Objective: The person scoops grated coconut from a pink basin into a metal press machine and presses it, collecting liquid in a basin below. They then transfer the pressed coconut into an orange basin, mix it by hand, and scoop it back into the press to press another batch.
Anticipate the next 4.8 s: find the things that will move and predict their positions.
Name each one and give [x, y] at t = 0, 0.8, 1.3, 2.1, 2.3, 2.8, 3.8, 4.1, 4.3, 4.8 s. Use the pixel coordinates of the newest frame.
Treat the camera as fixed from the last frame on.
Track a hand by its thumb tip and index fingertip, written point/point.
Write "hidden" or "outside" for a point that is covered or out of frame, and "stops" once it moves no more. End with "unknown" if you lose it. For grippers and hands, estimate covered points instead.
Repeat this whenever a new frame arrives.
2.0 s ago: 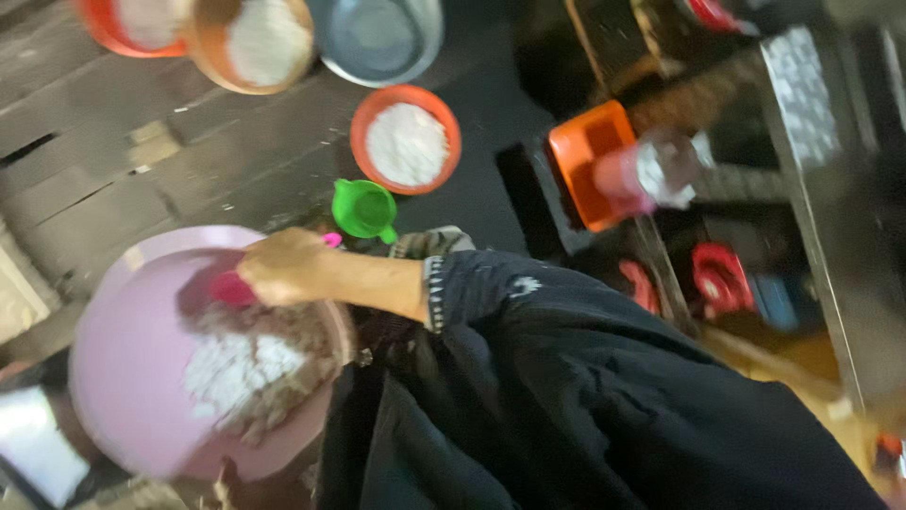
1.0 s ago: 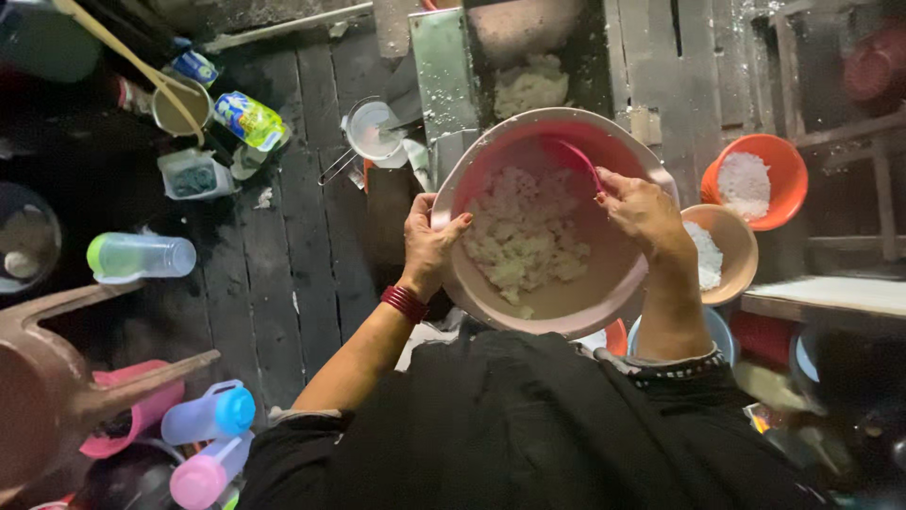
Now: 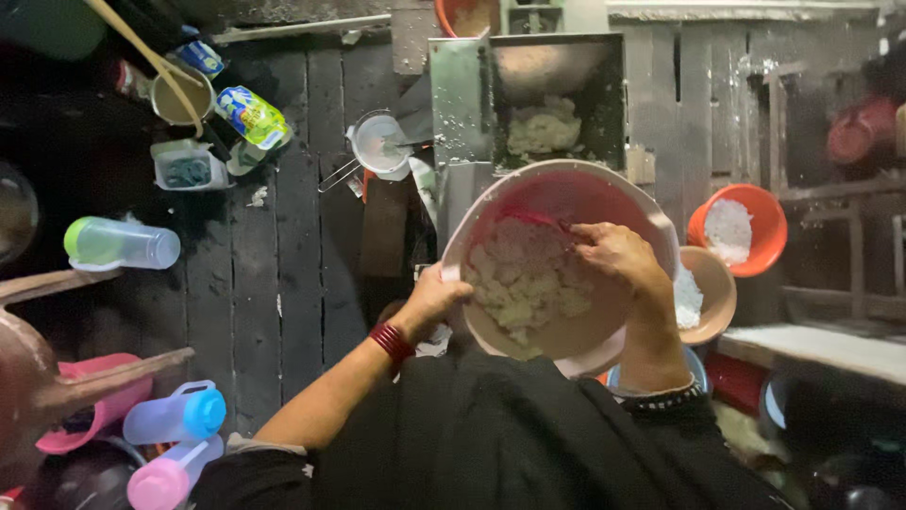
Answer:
pink plastic basin: [559, 266] [333, 256] [231, 220] [192, 146] [184, 148] [210, 205] outside outside outside outside
pink plastic spoon: [544, 221] [327, 221] [365, 243] stops
grey water dipper: hidden outside outside outside outside [202, 108] outside hidden hidden hidden
left hand: [470, 288]/[474, 274] [299, 320]/[297, 318] [223, 289]/[228, 291] [191, 205]/[199, 216] [173, 206]/[177, 215] [161, 236]/[161, 230] [546, 492]/[548, 484] [586, 475]/[588, 466] [626, 479]/[631, 475] [646, 493]/[654, 486]
right hand: [577, 250]/[572, 224] [366, 246]/[341, 219] [180, 56]/[178, 46] outside outside [252, 167]/[256, 173] outside outside outside outside

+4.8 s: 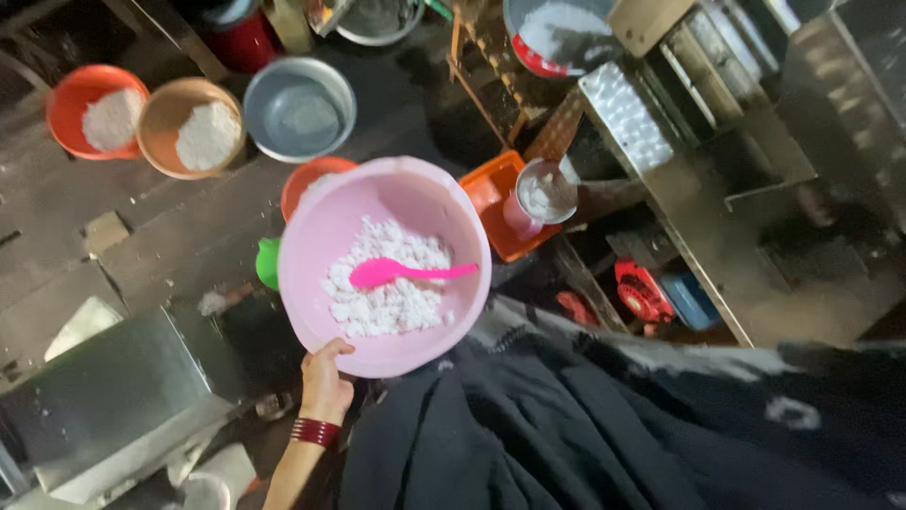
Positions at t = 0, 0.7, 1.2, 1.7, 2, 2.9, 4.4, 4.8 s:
pink plastic basin: [384, 265] [177, 289] [15, 290] [74, 376] [236, 505] outside outside outside
pink plastic spoon: [402, 272] [402, 272] [402, 272] [402, 272] [402, 272] [402, 272] outside outside
left hand: [348, 352]/[339, 340] [239, 374]/[226, 366] [65, 355]/[53, 369] [189, 387]/[188, 386] [302, 468]/[301, 462] outside [55, 371]/[22, 384] [37, 354]/[4, 373]
right hand: [803, 114]/[805, 114] outside outside outside outside outside outside outside

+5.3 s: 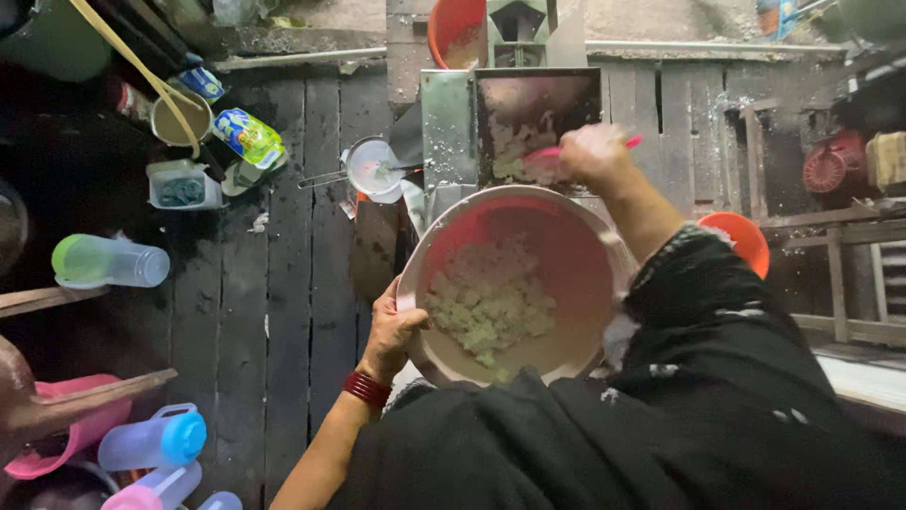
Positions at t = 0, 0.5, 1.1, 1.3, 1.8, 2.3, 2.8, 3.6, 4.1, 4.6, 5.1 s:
pink plastic basin: [510, 289] [503, 277] [524, 280] [523, 279] [520, 270] [521, 262] [522, 249] [533, 231] [526, 233] [528, 230] [529, 227]
pink plastic spoon: [552, 153] [574, 98] [532, 151] [564, 131] [554, 122] [537, 116] [557, 93] [565, 271] [531, 245] [602, 131] [587, 132]
left hand: [424, 317]/[427, 275] [417, 315]/[420, 275] [441, 313]/[443, 273] [440, 314]/[443, 274] [436, 299]/[439, 260] [439, 287]/[441, 248] [441, 271]/[445, 229] [440, 241]/[448, 203] [436, 243]/[441, 210] [437, 234]/[446, 200] [443, 225]/[450, 197]
right hand: [548, 156]/[559, 154] [559, 123]/[580, 132] [552, 163]/[553, 160] [574, 147]/[575, 146] [568, 133]/[570, 135] [553, 119]/[556, 117] [564, 94]/[565, 100] [581, 274]/[582, 277] [534, 252]/[531, 265] [615, 143]/[606, 154] [624, 164]/[610, 140]

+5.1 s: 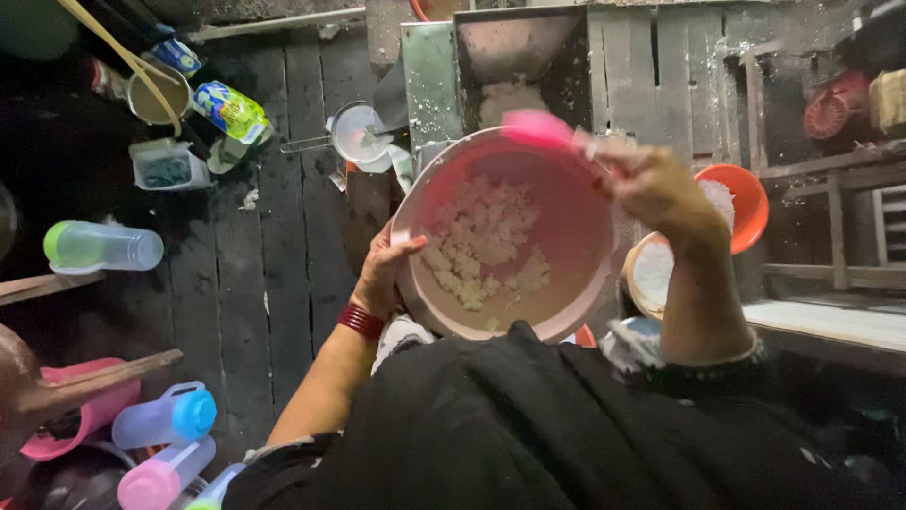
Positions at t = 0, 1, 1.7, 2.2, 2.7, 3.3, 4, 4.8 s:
pink plastic basin: [507, 235] [522, 232] [519, 232] [518, 226] [512, 233] outside outside outside
pink plastic spoon: [559, 139] [545, 203] [558, 211] [583, 60] [505, 227] outside outside outside
left hand: [420, 239]/[426, 209] [441, 240]/[444, 207] [431, 237]/[436, 207] [429, 239]/[433, 206] [430, 260]/[434, 232] [427, 88]/outside [432, 46]/outside [423, 34]/outside
right hand: [599, 168]/[584, 142] [572, 231]/[563, 222] [573, 211]/[565, 215] [607, 117]/[599, 80] [544, 243]/[535, 236] [606, 27]/outside [578, 18]/outside outside

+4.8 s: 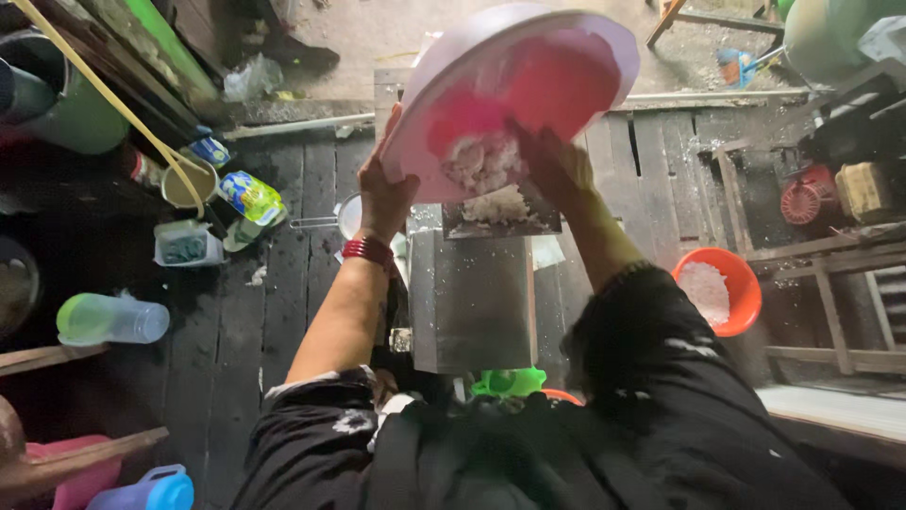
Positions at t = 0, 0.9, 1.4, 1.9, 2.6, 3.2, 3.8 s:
pink plastic basin: [507, 99] [518, 92] [520, 96] [522, 93] [493, 109] [248, 301] [257, 288]
pink plastic spoon: [493, 116] [524, 126] [515, 143] [506, 158] [529, 158] [510, 200] [512, 200]
left hand: [411, 174]/[397, 101] [410, 171]/[408, 109] [415, 153]/[403, 97] [421, 152]/[415, 99] [405, 172]/[378, 122] [272, 358]/[269, 355] [261, 344]/[260, 345]
right hand: [534, 139]/[513, 98] [538, 149]/[531, 135] [512, 150]/[504, 130] [538, 160]/[532, 142] [550, 168]/[537, 153] [535, 211]/[539, 220] [531, 212]/[533, 208]

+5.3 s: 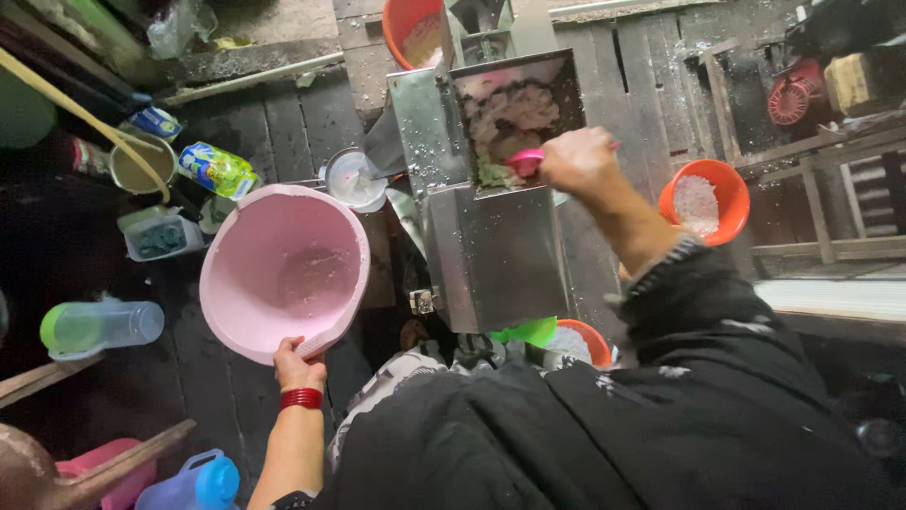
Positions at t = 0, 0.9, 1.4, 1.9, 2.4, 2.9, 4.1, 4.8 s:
pink plastic basin: [285, 273] [289, 282] [302, 285] [299, 285] [300, 288] [304, 265] [302, 281] [312, 276]
pink plastic spoon: [532, 160] [554, 77] [521, 70] [485, 91] [585, 168] [521, 132] [522, 123] [521, 156]
left hand: [296, 328]/[294, 327] [298, 334]/[296, 336] [307, 333]/[304, 336] [305, 332]/[302, 332] [306, 338]/[303, 335] [308, 320]/[306, 320] [307, 333]/[301, 334] [315, 326]/[309, 329]
right hand: [553, 161]/[556, 159] [570, 116]/[575, 108] [550, 109]/[544, 104] [524, 116]/[510, 97] [598, 145]/[617, 161] [542, 135]/[544, 137] [540, 131]/[540, 126] [543, 160]/[546, 164]

